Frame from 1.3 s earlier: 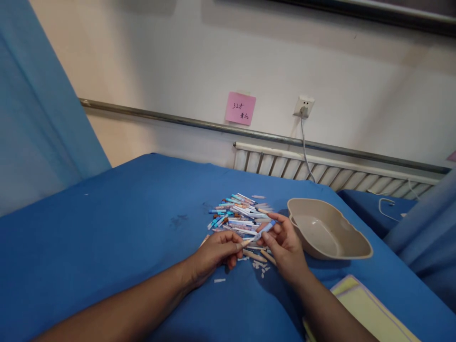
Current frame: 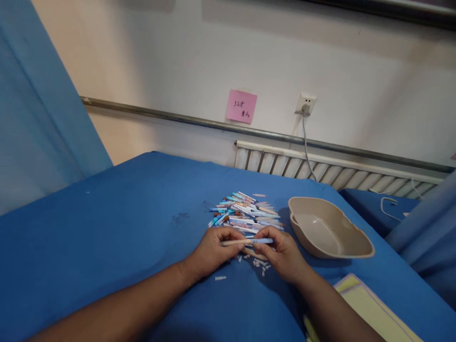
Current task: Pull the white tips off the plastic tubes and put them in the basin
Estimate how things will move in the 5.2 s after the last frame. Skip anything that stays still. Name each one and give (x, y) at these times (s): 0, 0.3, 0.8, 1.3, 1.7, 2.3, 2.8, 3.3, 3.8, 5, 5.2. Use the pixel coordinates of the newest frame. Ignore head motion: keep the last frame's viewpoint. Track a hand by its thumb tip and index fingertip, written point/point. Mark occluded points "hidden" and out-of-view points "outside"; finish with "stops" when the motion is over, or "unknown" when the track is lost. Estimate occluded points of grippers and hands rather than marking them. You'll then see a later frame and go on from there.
beige and light-blue pen tube: (247, 242) (247, 244) (246, 243) (247, 244) (247, 246) (247, 246) (246, 248) (247, 249) (247, 248) (228, 226) (219, 215)
left hand: (245, 247)/(245, 246) (248, 250)/(247, 250) (246, 248)/(246, 248) (248, 249)/(246, 250) (247, 251)/(247, 251) (247, 251)/(247, 252) (247, 249)/(247, 253) (247, 250)/(247, 254) (246, 251)/(249, 241) (232, 223)/(235, 221) (223, 212)/(224, 213)
right hand: (255, 245)/(256, 245) (255, 246)/(254, 246) (253, 249)/(255, 243) (253, 248)/(253, 248) (251, 252)/(253, 247) (253, 251)/(254, 252) (250, 253)/(253, 254) (252, 249)/(254, 252) (251, 253)/(251, 252) (266, 229)/(266, 228) (261, 234)/(261, 235)

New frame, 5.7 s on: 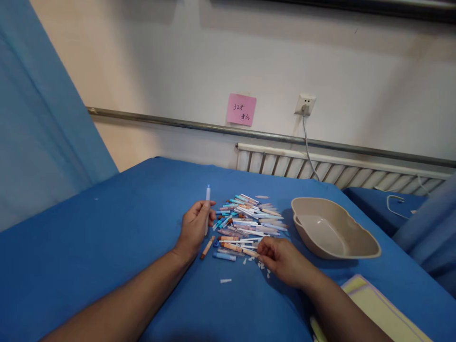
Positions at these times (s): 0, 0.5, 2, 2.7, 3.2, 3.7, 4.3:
beige and light-blue pen tube: (207, 209) (209, 206) (230, 221) (237, 232) (240, 236) stops
small white plastic tip: (226, 280) (226, 280) hidden (265, 221) (262, 225) stops
left hand: (213, 202)/(216, 206) (215, 205)/(215, 209) (235, 221)/(236, 226) (241, 235)/(243, 234) (243, 240)/(246, 240) stops
right hand: (260, 258)/(261, 259) (259, 255)/(259, 258) (229, 295)/(229, 296) (268, 224)/(263, 226) (265, 227)/(265, 230) stops

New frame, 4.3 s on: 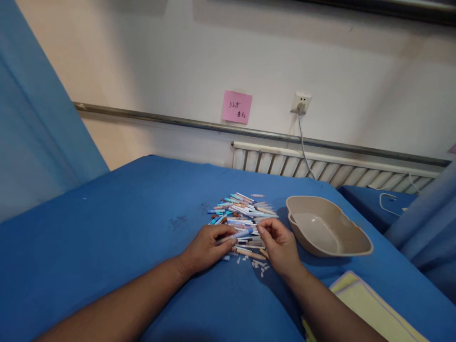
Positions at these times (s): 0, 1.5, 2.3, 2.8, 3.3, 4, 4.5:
beige and light-blue pen tube: (234, 237) (234, 236) (212, 213) (225, 230) (237, 234) (238, 237) (238, 239)
small blue pen cap: hidden hidden hidden (251, 235) (265, 223) (261, 228) (261, 229)
left hand: (236, 240)/(240, 240) (237, 239)/(242, 242) (217, 212)/(219, 213) (229, 230)/(233, 231) (238, 239)/(240, 244) (240, 243)/(243, 246) (240, 244)/(243, 247)
right hand: (260, 228)/(258, 230) (255, 230)/(252, 228) (211, 247)/(211, 243) (254, 229)/(258, 233) (269, 220)/(264, 218) (265, 223)/(265, 225) (262, 225)/(264, 228)

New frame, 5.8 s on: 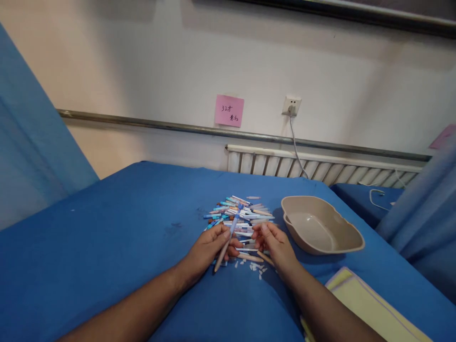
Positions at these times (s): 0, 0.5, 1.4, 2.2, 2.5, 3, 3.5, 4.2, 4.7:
beige and light-blue pen tube: (227, 244) (243, 225) (321, 220) (318, 234) stops
small blue pen cap: (236, 219) (252, 206) (337, 219) (333, 233) stops
left hand: (234, 232)/(233, 239) (250, 222)/(246, 226) (317, 224)/(315, 223) (286, 200)/(283, 195) (206, 222)/(202, 218) (215, 242)/(217, 246) (221, 251)/(222, 258) (221, 250)/(223, 257) (221, 247)/(224, 253)
right hand: (262, 224)/(255, 230) (250, 227)/(248, 233) (244, 245)/(234, 225) (252, 232)/(244, 229) (255, 232)/(251, 235) (257, 243)/(253, 246) (258, 241)/(256, 245) (251, 260)/(248, 263) (247, 256)/(247, 260)

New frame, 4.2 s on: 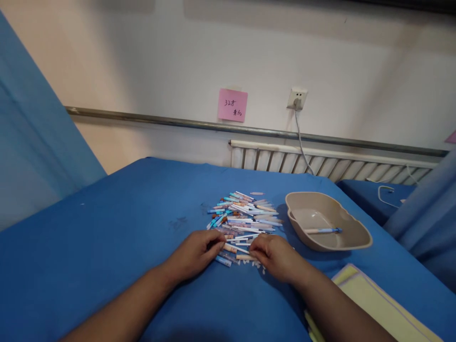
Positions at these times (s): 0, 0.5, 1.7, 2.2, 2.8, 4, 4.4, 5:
thin white refill tube: (244, 237) (244, 237) (256, 232) (277, 222) (275, 219) (267, 227) (264, 229) (270, 225)
left hand: (224, 244)/(226, 250) (225, 241)/(227, 247) (225, 241)/(229, 244) (250, 247)/(247, 252) (242, 237)/(241, 241) (245, 240)/(244, 239) (246, 238)/(241, 231) (222, 227)/(219, 228)
right hand: (254, 254)/(251, 257) (250, 250)/(250, 254) (258, 243)/(258, 243) (261, 224)/(260, 228) (264, 219)/(264, 224) (257, 228)/(258, 232) (253, 231)/(253, 235) (261, 227)/(261, 229)

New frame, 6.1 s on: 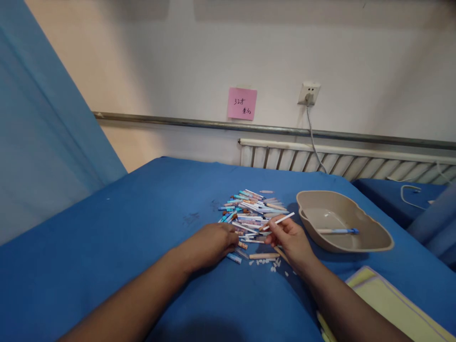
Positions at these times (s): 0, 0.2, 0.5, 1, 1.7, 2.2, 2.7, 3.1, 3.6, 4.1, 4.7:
thin white refill tube: (280, 220) (279, 220) (283, 218) (284, 218) (283, 217) (284, 215) (288, 214) (287, 214) (287, 214) (287, 216) (284, 218)
short light-blue tube: (234, 258) (227, 270) (221, 285) stops
clear plastic tube: (241, 253) (241, 253) (239, 232) (234, 237) (245, 253) (250, 257) (245, 260) stops
beige plastic tube: (264, 256) (264, 256) (264, 256) (264, 256) (264, 256) (264, 256) (259, 237) (251, 237) (243, 228) (244, 223) (252, 231)
left hand: (237, 248)/(234, 254) (237, 249)/(235, 254) (237, 238)/(235, 241) (240, 233)/(236, 239) (240, 257)/(242, 258) (254, 251)/(256, 250) (254, 243)/(262, 236) (249, 240)/(260, 238) (250, 232)/(250, 229) (250, 227)/(243, 224) (255, 232)/(249, 234)
right hand: (270, 222)/(270, 225) (269, 222)/(270, 226) (275, 219)/(275, 222) (276, 219)/(274, 222) (275, 218)/(274, 221) (275, 215)/(274, 219) (279, 214)/(277, 217) (279, 214)/(277, 218) (278, 213)/(277, 217) (278, 215)/(276, 218) (273, 219)/(271, 222)

